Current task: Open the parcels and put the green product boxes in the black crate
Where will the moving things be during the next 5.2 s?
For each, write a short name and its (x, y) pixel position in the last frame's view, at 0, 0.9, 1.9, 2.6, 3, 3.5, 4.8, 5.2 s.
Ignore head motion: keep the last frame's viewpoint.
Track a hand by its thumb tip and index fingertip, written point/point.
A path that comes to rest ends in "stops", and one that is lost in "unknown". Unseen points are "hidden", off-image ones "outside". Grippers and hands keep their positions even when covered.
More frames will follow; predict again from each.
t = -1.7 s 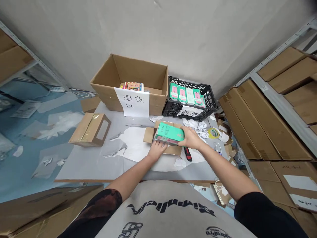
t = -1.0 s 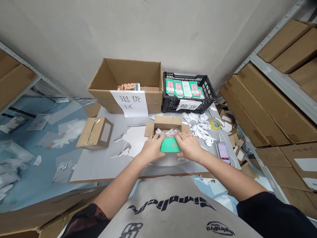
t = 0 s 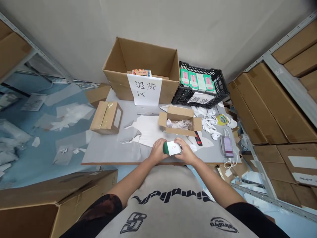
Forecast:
green product box: (172, 148) (183, 138) (180, 141) (181, 147) (179, 146) (178, 148) (177, 141) (175, 143)
left hand: (169, 154)/(168, 143) (178, 145)/(172, 131) (181, 147)/(176, 139) (178, 149)/(176, 141) (176, 149)/(177, 140) (178, 149)/(177, 139) (174, 145)/(173, 134) (173, 147)/(173, 136)
right hand: (177, 154)/(174, 143) (194, 143)/(186, 127) (192, 150)/(196, 137) (193, 158)/(189, 142) (194, 151)/(186, 149) (193, 153)/(186, 153) (189, 141)/(187, 137) (183, 145)/(182, 136)

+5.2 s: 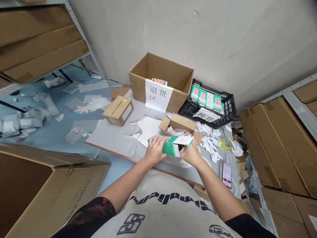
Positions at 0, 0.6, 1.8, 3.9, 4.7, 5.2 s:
green product box: (167, 145) (167, 143) (141, 124) (141, 124) (141, 123) (149, 132)
pale green bottle: hidden (180, 143) (182, 145) (182, 141) (172, 145) (184, 130)
left hand: (165, 151)/(168, 139) (162, 150)/(164, 138) (180, 148)/(179, 143) (183, 151)/(179, 139) (142, 129)/(141, 120) (148, 140)/(151, 126)
right hand: (174, 150)/(175, 141) (181, 152)/(183, 140) (187, 140)/(189, 136) unknown

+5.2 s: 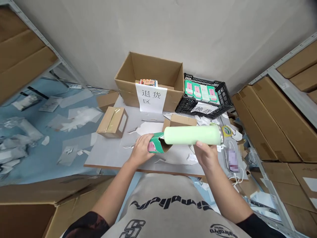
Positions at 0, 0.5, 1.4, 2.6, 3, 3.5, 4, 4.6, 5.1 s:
green product box: (155, 143) (168, 144) (178, 152) (179, 147) (178, 147) (181, 148) (183, 152) (176, 150) (175, 150)
pale green bottle: (193, 136) (211, 144) (205, 145) (197, 140) (194, 140) (192, 143) hidden hidden hidden
left hand: (154, 149)/(154, 135) (167, 150)/(171, 138) (179, 156)/(178, 143) (180, 150)/(177, 139) (178, 150)/(177, 139) (177, 152)/(177, 140) (178, 157)/(178, 144) (174, 155)/(173, 144) (176, 153)/(176, 143)
right hand: (197, 142)/(201, 127) (213, 149)/(216, 135) (211, 151)/(219, 132) (192, 149)/(195, 135) (190, 149)/(191, 135) (196, 156)/(192, 137) (194, 152)/(188, 145) (183, 154)/(183, 140) (180, 154)/(183, 139)

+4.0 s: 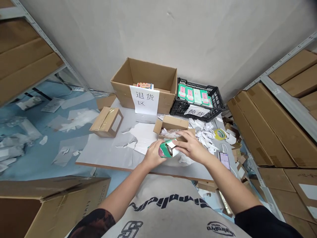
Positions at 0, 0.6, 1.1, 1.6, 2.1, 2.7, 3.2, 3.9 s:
green product box: (166, 149) (162, 148) (160, 147) (164, 145) (169, 147) (177, 138) (180, 120) (205, 93)
left hand: (165, 156)/(165, 143) (162, 155)/(161, 143) (163, 152)/(164, 142) (168, 152)/(168, 137) (157, 151)/(154, 142) (167, 154)/(162, 141) (178, 132)/(177, 127) (206, 93)/(201, 88)
right hand: (177, 149)/(172, 143) (169, 152)/(169, 138) (166, 153)/(169, 138) (173, 147)/(175, 140) (181, 143)/(184, 139) (186, 135)/(189, 125) (181, 125)/(189, 117) (207, 95)/(209, 93)

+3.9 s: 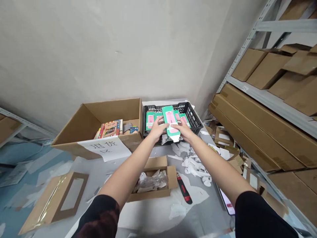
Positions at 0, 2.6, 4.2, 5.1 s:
green product box: (171, 121) (185, 120) stops
taped cardboard parcel with white labels: (55, 201) hidden (153, 191) (156, 187)
right hand: (171, 126)/(175, 120) (159, 195)/(162, 191) (159, 194)/(157, 190) (171, 195)/(167, 195)

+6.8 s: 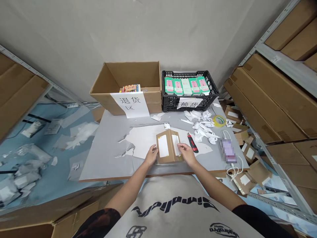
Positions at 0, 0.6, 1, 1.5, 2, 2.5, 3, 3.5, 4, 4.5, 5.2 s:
taped cardboard parcel with white labels: (169, 146) (170, 146) (171, 145) (166, 146) (169, 143) (170, 144) (167, 146) (170, 147) (168, 147) (156, 149) (157, 147)
red and black utility knife: (192, 143) (192, 143) (192, 143) (192, 143) (192, 143) (192, 140) (193, 156) (189, 158) (182, 153) (177, 150) (177, 148)
right hand: (178, 147)/(177, 145) (176, 145)/(175, 139) (177, 147)/(176, 141) (174, 148)/(173, 144) (170, 155)/(167, 149) (193, 146)/(194, 142) (193, 153)/(191, 151) (191, 160)/(187, 150) (185, 156)/(179, 147) (179, 154)/(175, 144) (180, 151)/(176, 144)

